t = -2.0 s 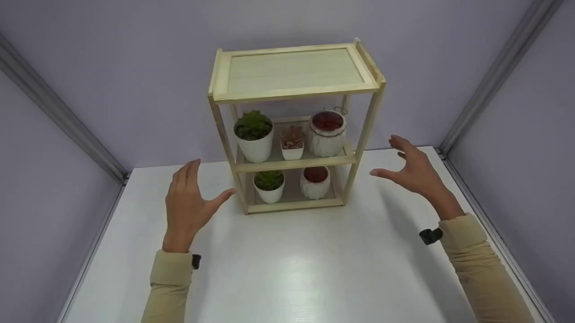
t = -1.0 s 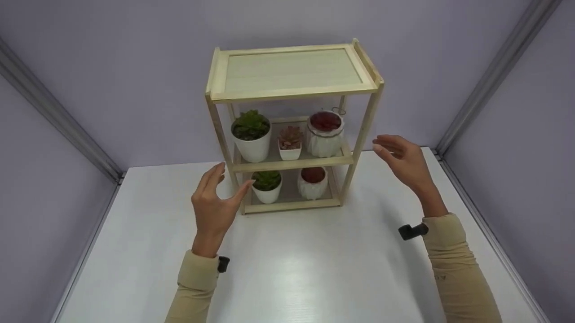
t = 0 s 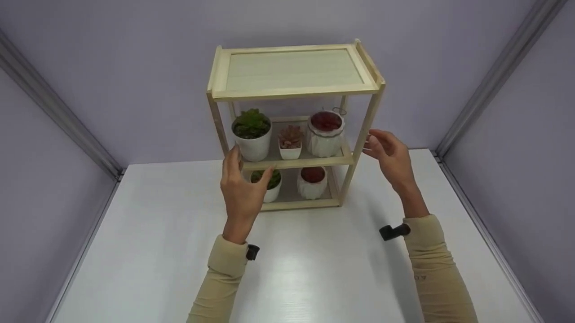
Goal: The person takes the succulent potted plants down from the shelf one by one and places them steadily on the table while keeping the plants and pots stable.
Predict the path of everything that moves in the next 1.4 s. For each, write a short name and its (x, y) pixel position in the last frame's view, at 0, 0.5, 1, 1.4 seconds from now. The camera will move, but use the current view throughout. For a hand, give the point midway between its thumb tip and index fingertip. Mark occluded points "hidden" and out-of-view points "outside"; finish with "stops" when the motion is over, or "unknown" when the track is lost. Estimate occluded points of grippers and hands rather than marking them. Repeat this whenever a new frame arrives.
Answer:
left hand: (258, 155) (256, 148) (253, 138) (252, 133)

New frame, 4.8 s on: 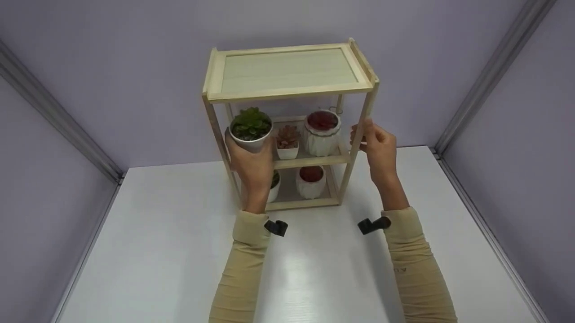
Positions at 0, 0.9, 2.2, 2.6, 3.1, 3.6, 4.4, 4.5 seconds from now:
green succulent in a large round white pot: (252, 134) (245, 143) (197, 147) (192, 145) (186, 147) (188, 150) (201, 166) (201, 168)
left hand: (253, 127) (249, 138) (202, 143) (196, 141) (189, 144) (190, 146) (203, 162) (203, 164)

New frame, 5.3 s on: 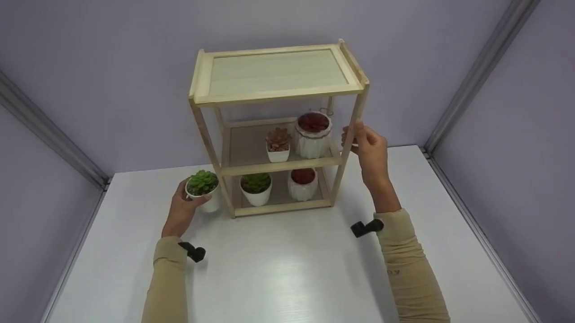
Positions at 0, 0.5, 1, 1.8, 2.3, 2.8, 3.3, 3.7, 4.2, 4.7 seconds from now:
left hand: (205, 184) (206, 191) (205, 193) (207, 194) (199, 191) (189, 189) (192, 182) (193, 180) (207, 185) (219, 183)

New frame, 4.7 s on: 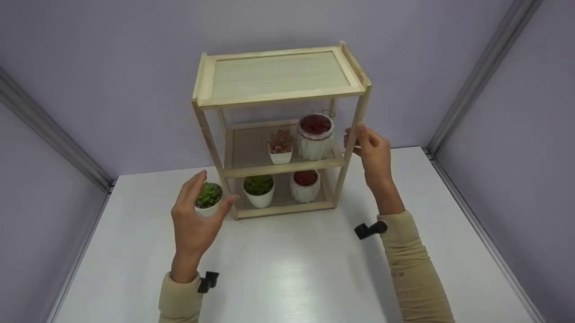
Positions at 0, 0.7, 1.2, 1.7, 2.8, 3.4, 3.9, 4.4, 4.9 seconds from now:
pink succulent in a small square white pot: (280, 146) (280, 146) (280, 146) (280, 146) (280, 146) (281, 146) (281, 146) (277, 143) (267, 145)
left hand: (222, 184) (247, 169) (269, 163) (279, 157) (283, 148) (280, 146) (281, 146) (278, 145) (270, 146)

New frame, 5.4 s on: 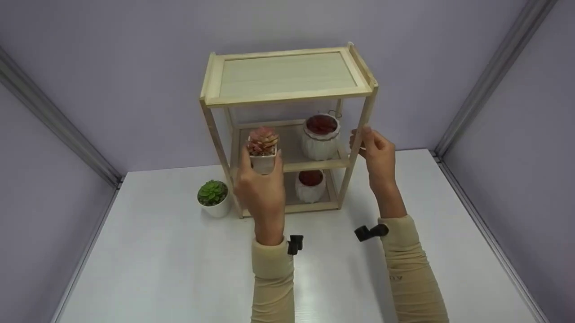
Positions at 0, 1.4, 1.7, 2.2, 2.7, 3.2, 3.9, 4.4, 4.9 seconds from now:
pink succulent in a small square white pot: (262, 149) (229, 173) (234, 181) (220, 192) (212, 200) (208, 211) (208, 220) (208, 229) (209, 230)
left hand: (266, 148) (231, 176) (235, 183) (223, 192) (214, 201) (210, 210) (211, 219) (211, 227) (212, 227)

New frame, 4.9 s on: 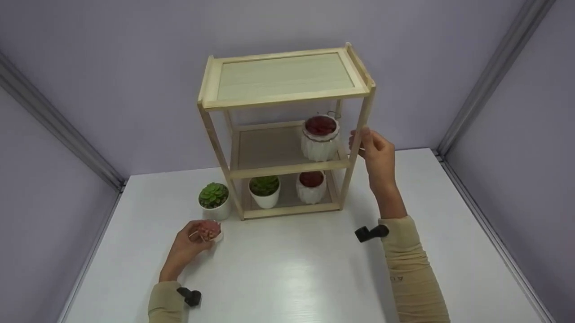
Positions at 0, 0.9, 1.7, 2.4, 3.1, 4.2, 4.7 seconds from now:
left hand: (213, 230) (213, 229) (204, 224) (199, 214) (202, 188) (218, 158) (217, 150)
right hand: (356, 131) (356, 131) (357, 131) (361, 131) (361, 135) (336, 133) (322, 136)

